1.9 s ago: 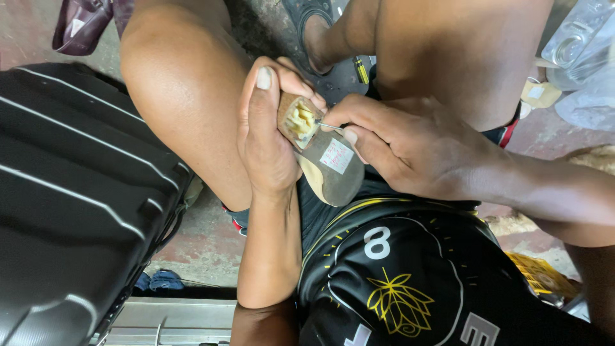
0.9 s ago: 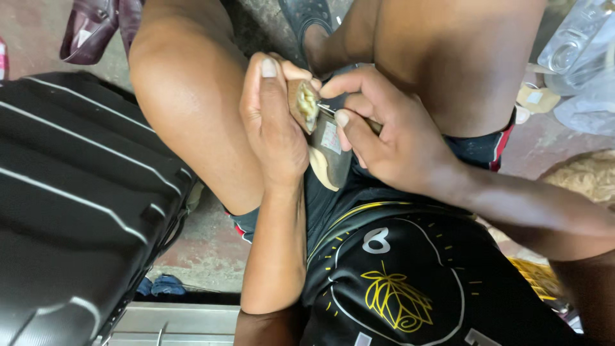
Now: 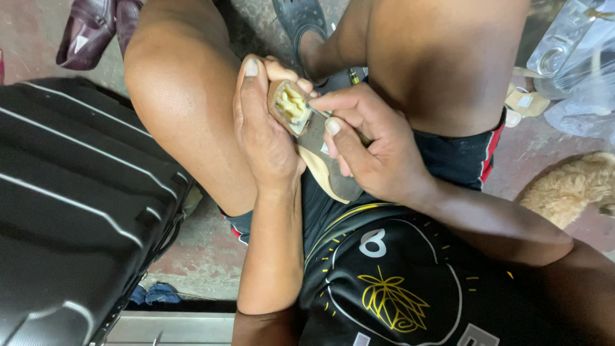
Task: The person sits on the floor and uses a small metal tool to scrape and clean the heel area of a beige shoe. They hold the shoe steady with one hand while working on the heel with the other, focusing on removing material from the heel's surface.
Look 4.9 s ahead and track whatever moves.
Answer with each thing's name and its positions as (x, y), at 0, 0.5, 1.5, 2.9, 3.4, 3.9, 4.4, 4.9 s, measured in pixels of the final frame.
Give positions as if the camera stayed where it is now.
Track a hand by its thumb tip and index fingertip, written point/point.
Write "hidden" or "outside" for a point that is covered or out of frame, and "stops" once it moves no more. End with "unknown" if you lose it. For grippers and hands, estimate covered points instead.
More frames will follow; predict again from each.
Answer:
beige heeled shoe: (311, 140) (311, 143) (310, 161) (315, 164) (313, 164) (311, 173) (315, 171) (315, 157)
small metal awl with wooden handle: (336, 121) (335, 127) (333, 128) (343, 136) (339, 137) (337, 144) (343, 143) (338, 131)
left hand: (245, 66)/(286, 79) (241, 69)/(281, 82) (248, 72)/(279, 100) (257, 75)/(292, 106) (255, 75)/(291, 107) (265, 78)/(294, 108) (268, 79)/(299, 115) (263, 75)/(301, 98)
right hand: (329, 130)/(319, 111) (330, 120)/(314, 104) (322, 129)/(310, 121) (328, 134)/(320, 126) (332, 136)/(321, 128) (335, 145)/(326, 143) (348, 141)/(330, 141) (345, 133)/(327, 125)

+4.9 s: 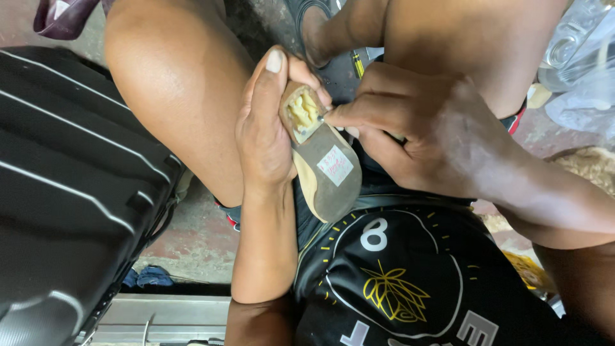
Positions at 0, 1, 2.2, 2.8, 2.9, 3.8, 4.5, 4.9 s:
beige heeled shoe: (321, 151) (322, 133) (323, 145) (323, 159) stops
small metal awl with wooden handle: (348, 124) (344, 114) (356, 123) (355, 131) (355, 131) (358, 132) (353, 126) (354, 127)
left hand: (269, 57)/(309, 86) (264, 50)/(300, 68) (264, 49)/(305, 68) (272, 51)/(304, 81) (271, 51)/(303, 79) (264, 54)/(299, 93) (281, 56)/(319, 93) (280, 59)/(317, 92)
right hand: (355, 127)/(337, 118) (346, 109)/(333, 89) (344, 116)/(330, 97) (342, 125)/(332, 112) (342, 124)/(332, 114) (349, 126)/(332, 118) (349, 130)/(345, 117) (352, 125)/(344, 120)

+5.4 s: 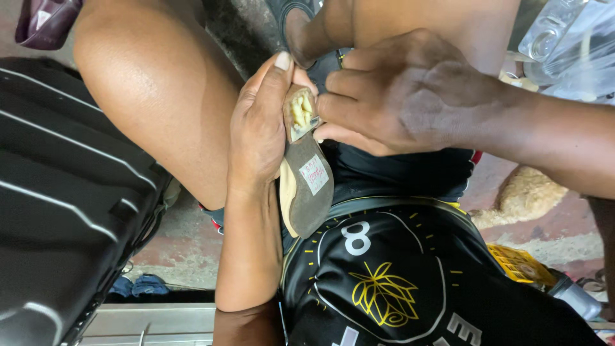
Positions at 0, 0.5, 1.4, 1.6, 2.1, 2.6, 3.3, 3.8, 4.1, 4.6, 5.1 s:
beige heeled shoe: (306, 160) (306, 160) (299, 155) (291, 153) (293, 146) (299, 139) (294, 151) (296, 147) (296, 146) (297, 130) (292, 116)
small metal awl with wooden handle: (332, 121) (330, 119) (342, 126) (348, 80) (331, 115) (314, 104) (327, 111) (325, 113) (327, 112) (305, 98) (305, 95)
left hand: (279, 53)/(307, 85) (280, 57)/(308, 90) (242, 43)/(277, 81) (230, 49)/(269, 85) (225, 49)/(272, 84) (244, 54)/(278, 78) (260, 48)/(290, 80) (253, 47)/(288, 77) (253, 50)/(288, 80) (238, 46)/(269, 74) (211, 52)/(249, 61)
right hand: (324, 128)/(342, 106) (325, 132)/(348, 108) (311, 144)/(315, 138) (350, 86)/(341, 84) (322, 117)/(313, 104) (328, 118)/(325, 110) (331, 113)/(324, 104) (332, 122)/(320, 107) (332, 117)/(315, 106) (314, 104)/(297, 88) (307, 95)/(289, 73)

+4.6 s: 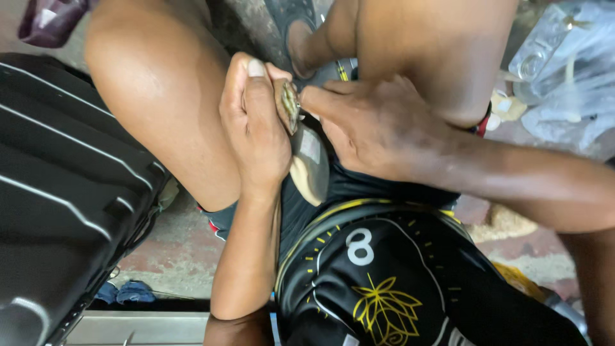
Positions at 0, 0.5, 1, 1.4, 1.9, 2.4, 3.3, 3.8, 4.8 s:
beige heeled shoe: (305, 142) (300, 128) (308, 122) (300, 147) (295, 135) (302, 150) (314, 141) (317, 147) (325, 147)
small metal awl with wooden handle: (313, 111) (314, 108) (348, 88) (337, 127) (311, 110) (319, 120) (336, 104) (337, 114) (351, 113)
left hand: (251, 60)/(279, 88) (224, 65)/(260, 75) (214, 87)/(250, 78) (204, 56)/(245, 81) (219, 56)/(261, 85) (263, 59)/(290, 89) (272, 45)/(305, 68) (305, 59)/(323, 86) (312, 50)/(334, 83)
right hand: (322, 117)/(306, 101) (316, 109)/(299, 88) (340, 92)/(330, 66) (335, 125)/(309, 101) (314, 117)/(299, 98) (338, 112)/(338, 100) (347, 111)/(336, 93) (353, 120)/(333, 109) (367, 112)/(369, 104)

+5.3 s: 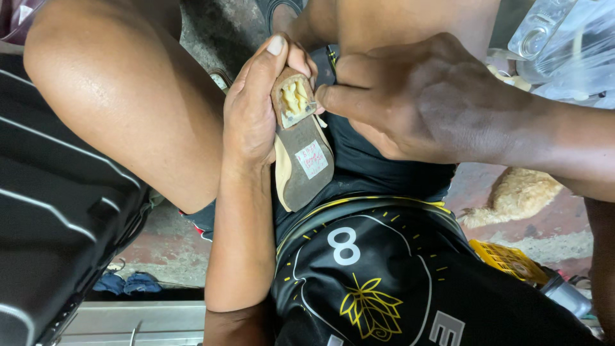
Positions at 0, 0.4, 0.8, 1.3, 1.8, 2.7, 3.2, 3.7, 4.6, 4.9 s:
beige heeled shoe: (303, 143) (303, 145) (303, 146) (301, 152) (301, 152) (302, 154) (301, 152) (286, 133) (291, 134) (303, 141)
small metal awl with wooden handle: (329, 108) (327, 111) (325, 112) (326, 121) (329, 117) (331, 121) (327, 115) (347, 114) (316, 104) (340, 109)
left hand: (271, 38)/(305, 68) (273, 43)/(302, 75) (278, 47)/(301, 72) (295, 57)/(310, 86) (294, 56)/(317, 88) (301, 54)/(322, 90) (289, 48)/(311, 90) (224, 45)/(261, 76) (258, 47)/(277, 79) (303, 49)/(313, 78)
right hand: (346, 116)/(323, 99) (346, 117)/(323, 105) (355, 129)/(328, 105) (353, 121)/(351, 110) (346, 110)/(366, 105) (339, 108)/(347, 100) (342, 102)/(340, 101) (340, 121)/(336, 108) (333, 119)/(318, 102) (346, 115)/(343, 106)

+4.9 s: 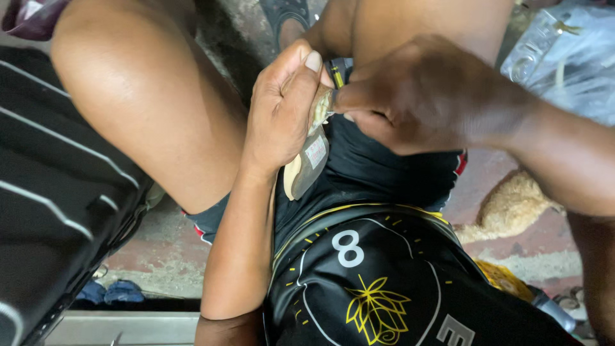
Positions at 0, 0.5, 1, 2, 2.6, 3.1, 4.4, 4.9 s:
beige heeled shoe: (311, 142) (310, 136) (302, 148) (303, 171) (304, 166) (305, 160) (308, 171) (309, 176)
small metal awl with wooden handle: (350, 113) (347, 90) (342, 104) (364, 112) (352, 130) (348, 128) (364, 114) (365, 113)
left hand: (318, 53)/(325, 82) (316, 34)/(326, 66) (297, 43)/(319, 78) (314, 74)/(339, 102) (307, 60)/(330, 101) (300, 57)/(324, 85) (323, 70)/(353, 79) (342, 93)/(350, 112)
right hand: (355, 119)/(352, 110) (362, 102)/(375, 96) (369, 98)/(353, 94) (358, 137)/(342, 118) (365, 137)/(374, 122) (363, 136)/(352, 120) (349, 150)/(327, 123) (364, 136)/(356, 101)

